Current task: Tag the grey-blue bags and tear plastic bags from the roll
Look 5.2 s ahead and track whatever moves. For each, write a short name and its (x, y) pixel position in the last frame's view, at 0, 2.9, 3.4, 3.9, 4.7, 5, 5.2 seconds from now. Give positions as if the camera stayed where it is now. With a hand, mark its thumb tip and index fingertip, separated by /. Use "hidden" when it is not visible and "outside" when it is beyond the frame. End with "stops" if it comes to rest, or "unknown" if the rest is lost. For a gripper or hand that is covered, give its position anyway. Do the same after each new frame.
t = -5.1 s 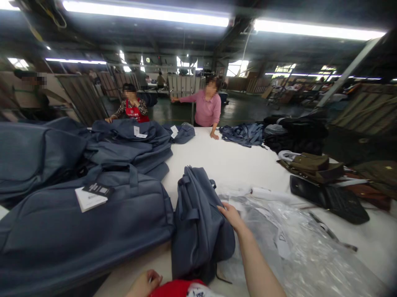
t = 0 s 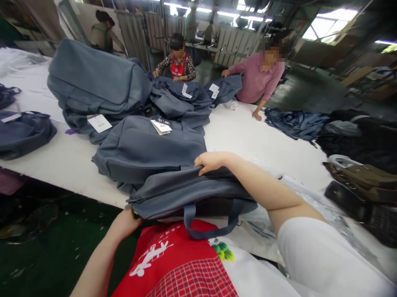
grey-blue zippered bag: (189, 194) hidden hidden (208, 168) (198, 165) stops
black and white hang tags: hidden hidden (262, 180) (283, 170) (223, 163) (225, 170) (224, 172)
small white cloth: hidden hidden hidden (190, 181) (203, 194) (200, 194) (195, 195)

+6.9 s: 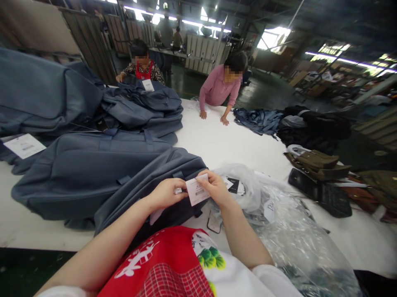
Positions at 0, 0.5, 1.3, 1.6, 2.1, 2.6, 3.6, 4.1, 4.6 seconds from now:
black and white hang tags: (197, 190) (192, 197) (189, 195) (191, 193) (192, 188) (190, 188) (184, 198) (182, 199) (184, 207)
small white cloth: (158, 214) (150, 221) (152, 217) (147, 224) (144, 225) (147, 222) (143, 222) (134, 223) (144, 219)
left hand: (186, 195)/(190, 191) (182, 193)/(185, 198) (178, 186)/(172, 189) (182, 196)/(177, 202) (182, 198)/(176, 201) (176, 186)/(171, 192) (173, 186)/(169, 196) (168, 183)/(166, 193) (173, 190)/(167, 190)
right hand: (198, 179)/(198, 180) (199, 177)/(200, 178) (200, 181)/(198, 181) (199, 181)/(197, 181) (197, 182)/(194, 182) (194, 182)/(192, 183) (183, 191)/(183, 188) (183, 193)/(181, 193) (181, 197)/(179, 197)

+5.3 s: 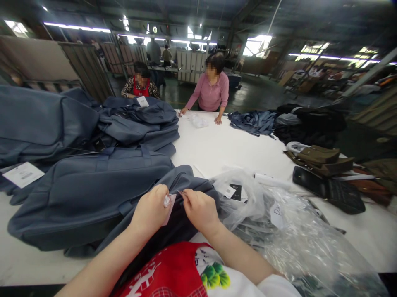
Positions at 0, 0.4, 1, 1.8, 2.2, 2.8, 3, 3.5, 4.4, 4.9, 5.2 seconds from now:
grey-blue zippered bag: (171, 202) (171, 202) (171, 202) (141, 221) (139, 229) (123, 245) (137, 239) (132, 219) (125, 229) (149, 218) (149, 217)
black and white hang tags: (170, 208) (178, 212) (177, 205) (80, 259) outside (115, 284) (115, 271) (104, 267) (108, 269) (135, 233) (136, 232)
small white cloth: (166, 201) (160, 238) (132, 243) outside outside outside (96, 292) (85, 280) (83, 283) (99, 259) (102, 260)
left hand: (167, 196)/(166, 201) (173, 196)/(168, 201) (159, 188)/(166, 176) (78, 239)/(64, 216) outside/(5, 272) (131, 247)/(136, 221) (135, 222)/(144, 222) (122, 214)/(129, 228) (126, 218)/(130, 223) (115, 220)/(121, 221) (119, 223)/(123, 222)
right hand: (185, 196)/(184, 195) (175, 214)/(174, 192) (180, 202)/(178, 205) (150, 244)/(146, 244) (141, 265)/(143, 252) (122, 205)/(124, 200) (124, 201)/(135, 196) (132, 222)/(121, 219) (136, 216)/(131, 221) (133, 296)/(125, 264) (148, 244)/(142, 238)

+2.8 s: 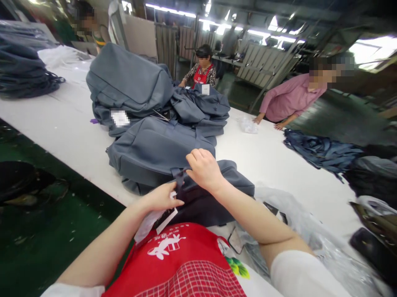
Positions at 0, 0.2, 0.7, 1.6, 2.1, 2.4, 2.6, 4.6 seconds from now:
grey-blue zippered bag: (208, 196) (209, 198) (211, 182) (210, 186) (209, 188) (209, 187) (211, 190) (203, 208)
black and white hang tags: (166, 219) (166, 211) (161, 204) (167, 207) (181, 194) (183, 194) (178, 207) hidden
small white cloth: (148, 224) (154, 217) (150, 205) (149, 206) (155, 197) (157, 199) (153, 213) (142, 217)
left hand: (182, 202)/(185, 185) (188, 186)/(189, 189) (180, 175)/(179, 188) (182, 179)/(180, 184) (171, 177)/(173, 180) (172, 180)/(174, 181) (176, 180)/(179, 185) (151, 213)/(151, 202)
right hand: (187, 169)/(188, 165) (184, 166)/(190, 166) (187, 185)/(179, 178) (197, 182)/(190, 183) (183, 235)/(177, 211) (193, 207)/(186, 200) (192, 198)/(189, 193) (205, 210)/(202, 204)

